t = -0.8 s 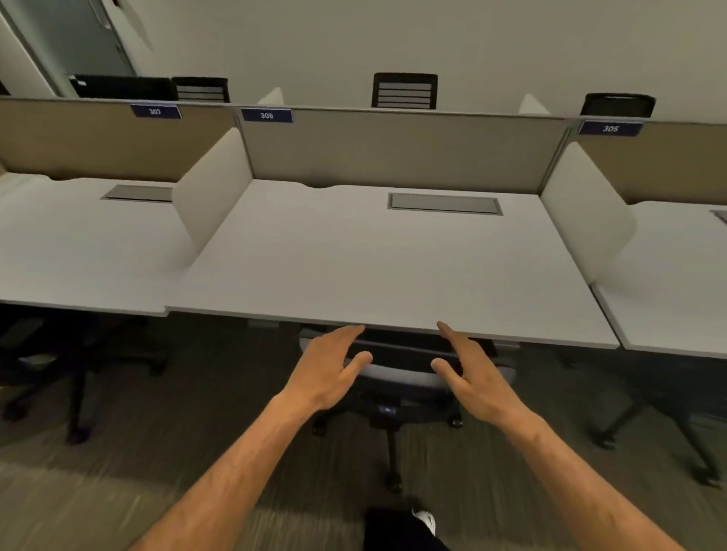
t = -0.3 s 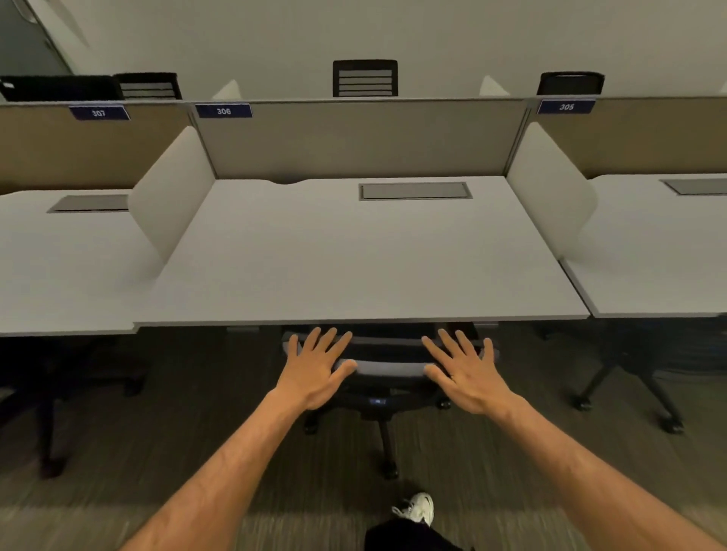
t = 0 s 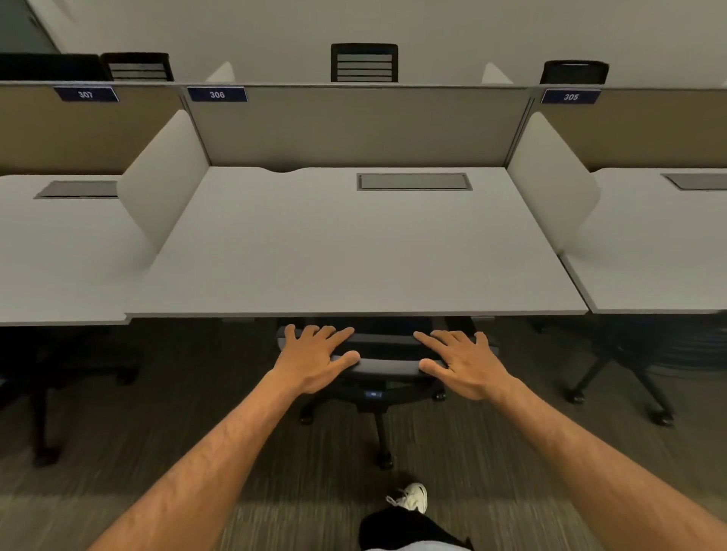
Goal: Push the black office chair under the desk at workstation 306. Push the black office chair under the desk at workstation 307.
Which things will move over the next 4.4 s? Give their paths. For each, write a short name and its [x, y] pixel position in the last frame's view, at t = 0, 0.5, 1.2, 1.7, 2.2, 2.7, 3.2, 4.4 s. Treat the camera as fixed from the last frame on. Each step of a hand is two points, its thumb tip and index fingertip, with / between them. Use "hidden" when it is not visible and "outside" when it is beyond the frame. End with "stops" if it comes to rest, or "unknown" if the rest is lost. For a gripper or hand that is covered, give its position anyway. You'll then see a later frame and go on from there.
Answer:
black office chair with gray trim: [378, 381] [380, 372] [377, 349] [374, 330] [380, 323] [390, 329] [382, 348] [382, 348]
left hand: [354, 349]/[348, 326] [355, 346]/[348, 327] [354, 323]/[344, 307] [352, 306]/[342, 293] [361, 303]/[348, 291] [357, 301]/[343, 289] [264, 335]/[240, 317] outside
right hand: [424, 359]/[420, 330] [421, 354]/[428, 332] [415, 332]/[425, 312] [412, 313]/[422, 299] [421, 304]/[432, 293] [422, 304]/[425, 293] [320, 315]/[311, 292] outside

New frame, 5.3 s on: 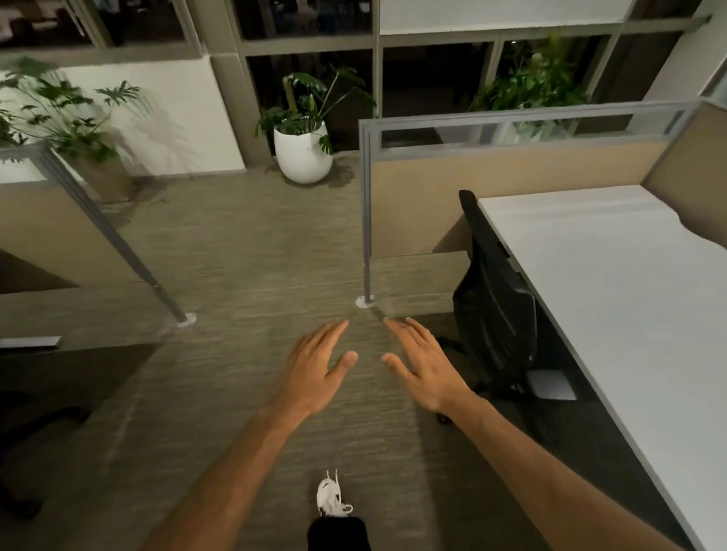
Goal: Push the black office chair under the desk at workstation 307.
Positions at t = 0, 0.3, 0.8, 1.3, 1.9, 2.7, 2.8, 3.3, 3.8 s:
black mesh office chair: [502, 324] [502, 324] [502, 324] [502, 324] [502, 324] [489, 330] [489, 330] [494, 331] [506, 327]
left hand: [352, 345]/[344, 315] [367, 254]/[365, 234] [416, 192]/[419, 181] [483, 181]/[494, 176] [487, 209]/[505, 209] [479, 213]/[483, 226] [480, 213]/[483, 227] [489, 212]/[489, 219] [508, 207]/[508, 214]
right hand: [385, 348]/[387, 315] [395, 257]/[399, 240] [439, 193]/[446, 186] [496, 187]/[512, 187] [496, 232]/[523, 240] [501, 244]/[508, 270] [502, 245]/[506, 271] [514, 246]/[517, 270] [535, 242]/[537, 264]

